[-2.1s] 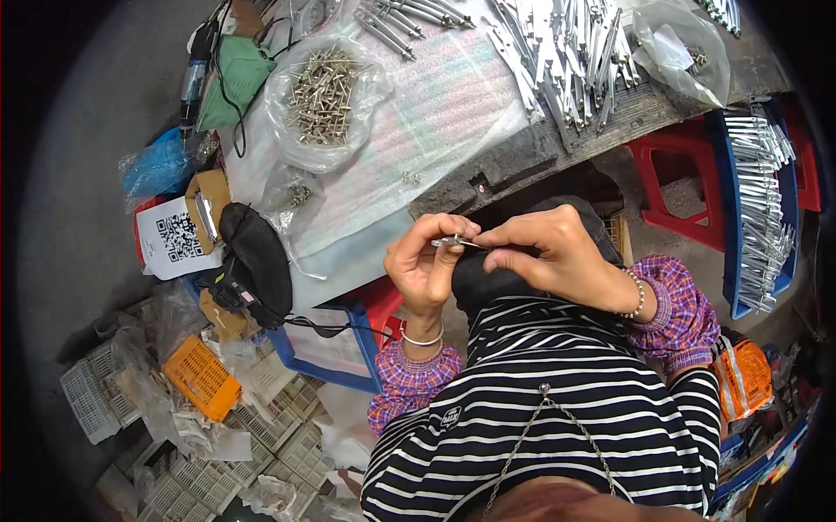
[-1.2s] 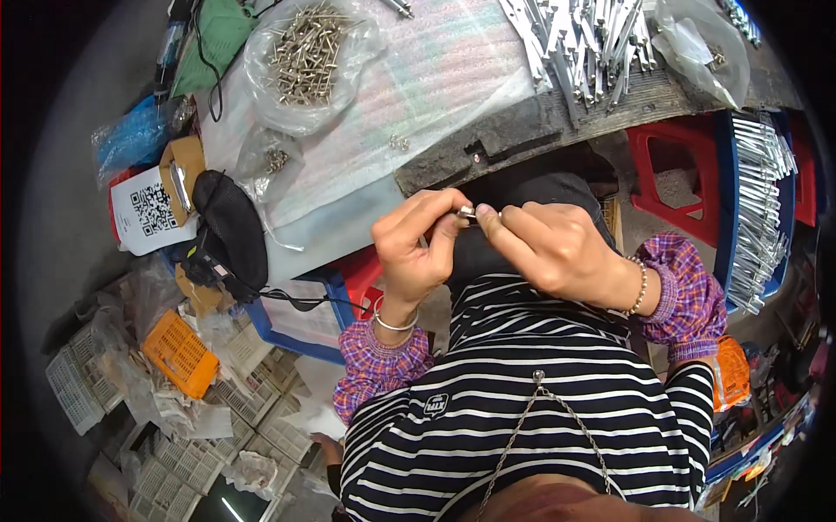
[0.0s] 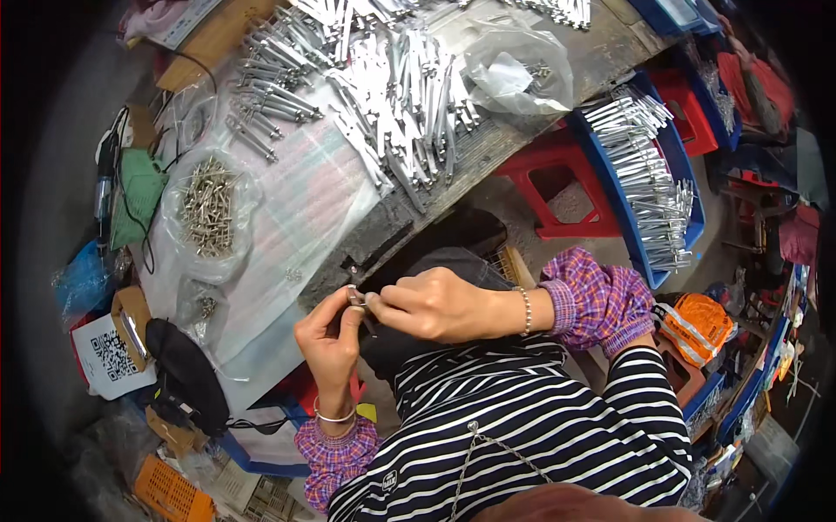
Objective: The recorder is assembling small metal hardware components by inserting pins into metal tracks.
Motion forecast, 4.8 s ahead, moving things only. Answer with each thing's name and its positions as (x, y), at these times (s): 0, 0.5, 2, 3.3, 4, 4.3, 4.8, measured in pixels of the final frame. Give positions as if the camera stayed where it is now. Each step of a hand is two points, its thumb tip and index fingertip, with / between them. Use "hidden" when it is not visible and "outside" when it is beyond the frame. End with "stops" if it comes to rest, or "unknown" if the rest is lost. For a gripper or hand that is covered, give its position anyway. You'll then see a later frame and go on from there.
silver metal track: (359, 307) (363, 306) (403, 273) (406, 273) (423, 269) (420, 269) (407, 272)
thin metal pin with head: (358, 307) (363, 300) (404, 284) (403, 284) (416, 279) stops
left hand: (354, 306)/(354, 293) (359, 301)/(354, 286) (393, 291)/(387, 278) (399, 290)/(396, 279) (413, 287)/(406, 274) stops
right hand: (401, 314)/(379, 309) (389, 310)/(376, 295) (419, 289)/(409, 282) (423, 293)/(409, 281) (428, 280)/(423, 283) (426, 281)/(418, 281) (423, 284)/(412, 276)

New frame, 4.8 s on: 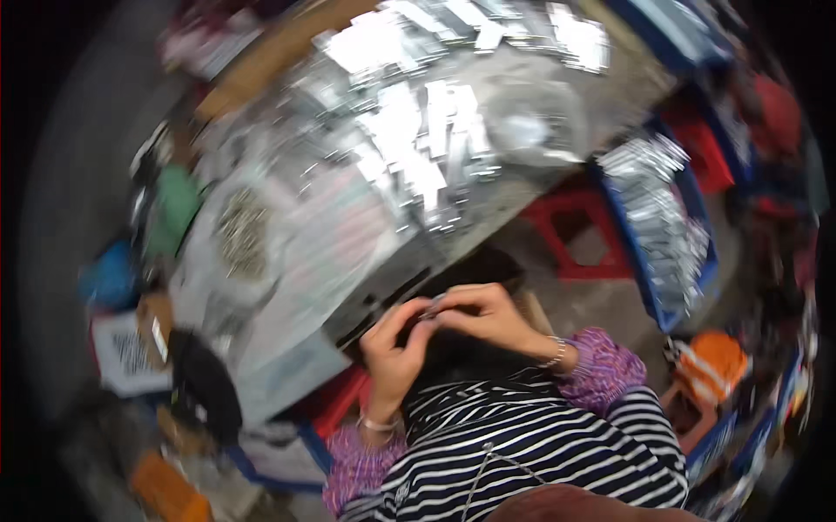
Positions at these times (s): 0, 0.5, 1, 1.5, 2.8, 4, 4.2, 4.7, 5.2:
silver metal track: (432, 305) (431, 301) (378, 229) hidden (528, 122) (273, 260) (269, 311) (281, 343) (289, 338)
thin metal pin with head: (436, 312) (433, 312) hidden hidden hidden hidden (298, 336) (307, 363) (314, 359)
left hand: (432, 319)/(429, 303) (417, 313)/(417, 302) (384, 219)/(391, 208) (551, 141)/(551, 135) (552, 127)/(564, 119) (304, 257)/(304, 240) (293, 302)/(292, 289) (303, 333)/(298, 322) (309, 330)/(305, 320)
right hand: (446, 317)/(437, 309) (458, 314)/(447, 299) (462, 318)/(447, 309) (466, 330)/(454, 319) (503, 288)/(496, 271) (583, 172)/(576, 152) (516, 219)/(495, 200) (344, 287)/(328, 287) (346, 286)/(338, 286)

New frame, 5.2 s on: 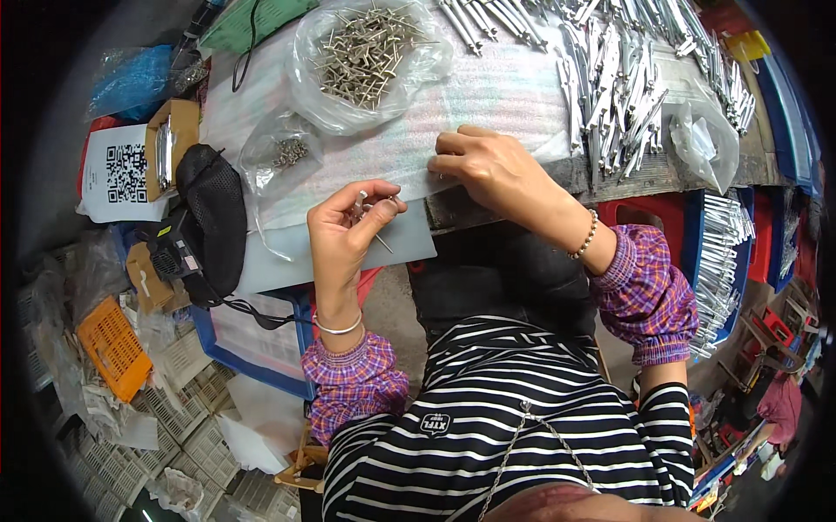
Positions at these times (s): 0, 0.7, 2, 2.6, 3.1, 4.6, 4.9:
silver metal track: (359, 205) (378, 201) (514, 247) (514, 279) (533, 210) (444, 200) (423, 200)
thin metal pin with head: (384, 241) (404, 237) (522, 287) (534, 277) (554, 221) (471, 212) (449, 210)
left hand: (393, 204)/(392, 189) (414, 201)/(411, 184) (537, 262)/(542, 249) (539, 280)/(545, 271) (552, 219)/(556, 208) (478, 211)/(474, 200) (453, 213)/(453, 201)
right hand: (461, 170)/(449, 166) (479, 160)/(474, 149) (559, 253)/(542, 252) (548, 271)/(546, 281) (595, 235)/(573, 230) (542, 83)/(543, 80) (537, 99)/(536, 92)

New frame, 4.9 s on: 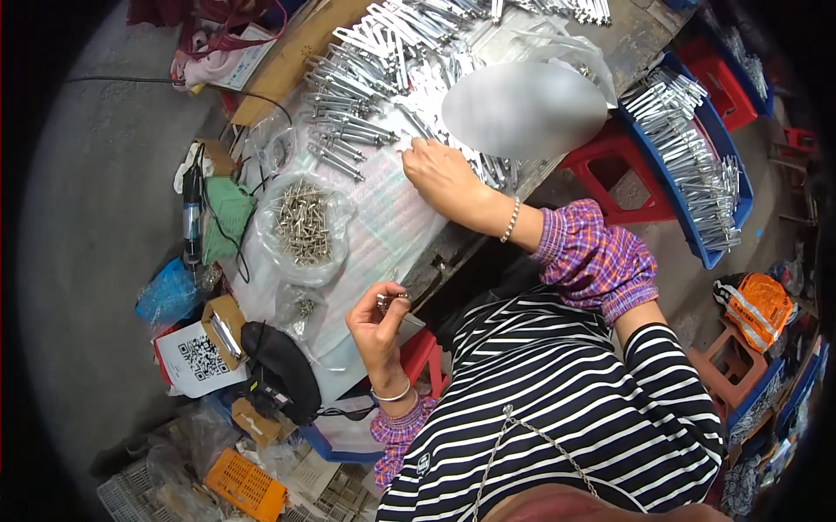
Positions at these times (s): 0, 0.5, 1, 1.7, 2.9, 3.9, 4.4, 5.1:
silver metal track: (381, 303) (396, 283) (408, 279) (400, 280) (394, 262) (423, 265) (424, 267) (439, 272)
thin metal pin with head: (401, 299) (423, 301) (434, 297) (426, 298) (425, 277) (451, 276) (451, 255) (455, 256)
silver metal track: hidden hidden hidden hidden (472, 217) (469, 255) (468, 266) (471, 267)
left hand: (405, 299)/(401, 292) (418, 277)/(413, 268) (433, 273)/(427, 267) (425, 278)/(420, 271) (420, 256)/(415, 249) (448, 255)/(442, 245) (447, 258)/(441, 250) (444, 266)/(444, 253)
right hand: (421, 172)/(416, 169) (514, 207)/(510, 191) (495, 214)/(499, 202) (444, 187)/(436, 177) (469, 207)/(465, 208) (467, 244)/(452, 247) (465, 252)/(454, 253) (466, 255)/(456, 255)

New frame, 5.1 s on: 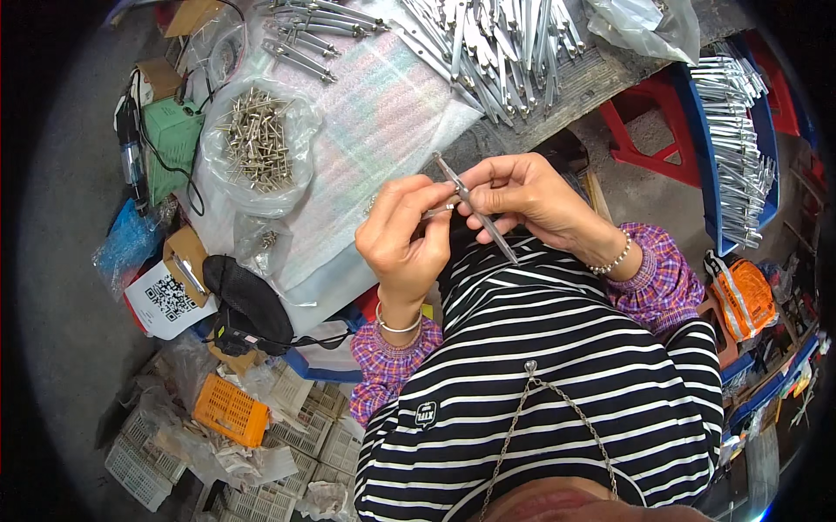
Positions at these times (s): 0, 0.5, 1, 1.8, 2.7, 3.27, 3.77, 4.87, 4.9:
silver metal track: (434, 213) (428, 209) (423, 206) (415, 199) (410, 200) (419, 213) (417, 203) (433, 228) (433, 228)
thin metal pin with head: (457, 193) (457, 189) (454, 189) (447, 224) (443, 232) (453, 198) (449, 237) (471, 243) (471, 244)
silver metal track: (475, 209) (472, 206) (472, 206) (472, 209) (473, 211) (471, 209) (474, 217) (487, 249) (487, 249)
left hand: (440, 203)/(443, 189) (438, 201)/(441, 191) (442, 200)/(438, 188) (449, 198)/(431, 174) (452, 207)/(435, 179) (442, 203)/(436, 196) (456, 211)/(442, 182) (473, 251)/(468, 224) (474, 251)/(468, 224)
right hand: (472, 194)/(456, 187) (469, 197)/(456, 189) (469, 193)/(456, 188) (469, 198)/(458, 193) (469, 201)/(456, 197) (467, 198)/(454, 194) (471, 209)/(458, 203) (484, 247)/(474, 239) (484, 247)/(474, 239)

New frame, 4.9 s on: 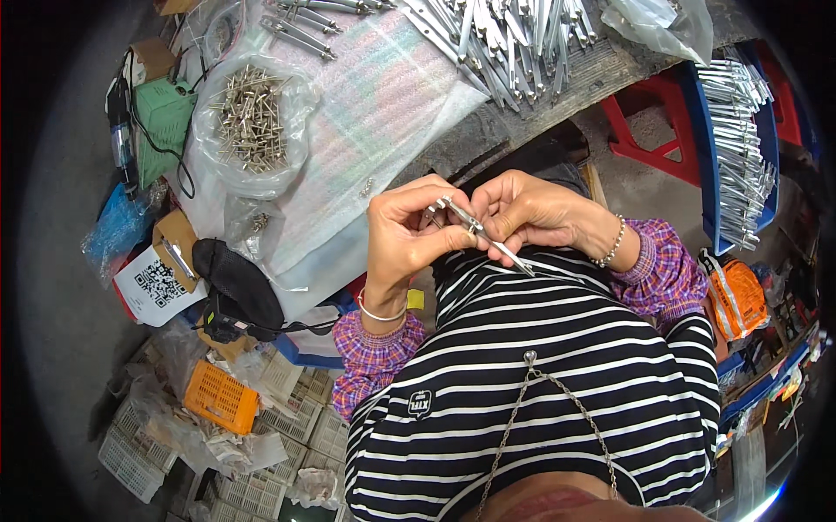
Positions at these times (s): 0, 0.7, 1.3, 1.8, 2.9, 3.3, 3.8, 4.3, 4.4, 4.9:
silver metal track: (432, 213) (421, 196) (420, 197) (417, 198) (436, 190) (448, 187) hidden hidden hidden hidden
thin metal pin with head: (472, 230) (464, 209) (453, 228) (460, 205) (471, 197) (478, 195) hidden hidden hidden hidden
silver metal track: (487, 236) (484, 220) (485, 211) (489, 209) (483, 207) (490, 207) (493, 206) (488, 209) (487, 207) (490, 198)
left hand: (474, 238)/(469, 209) (464, 214)/(455, 185) (456, 204)/(452, 185) (448, 200)/(445, 188) (458, 195)/(450, 183) (464, 198)/(458, 183) (460, 189)/(457, 183) (464, 195)/(462, 188) (465, 195)/(462, 189) (466, 186)/(462, 180)
right hand: (484, 233)/(474, 225) (479, 216)/(460, 203) (481, 217)/(466, 202) (485, 203)/(466, 191) (483, 206)/(464, 187) (487, 207)/(472, 195) (488, 201)/(472, 188) (487, 211)/(468, 197) (488, 212)/(466, 196) (486, 201)/(467, 186)

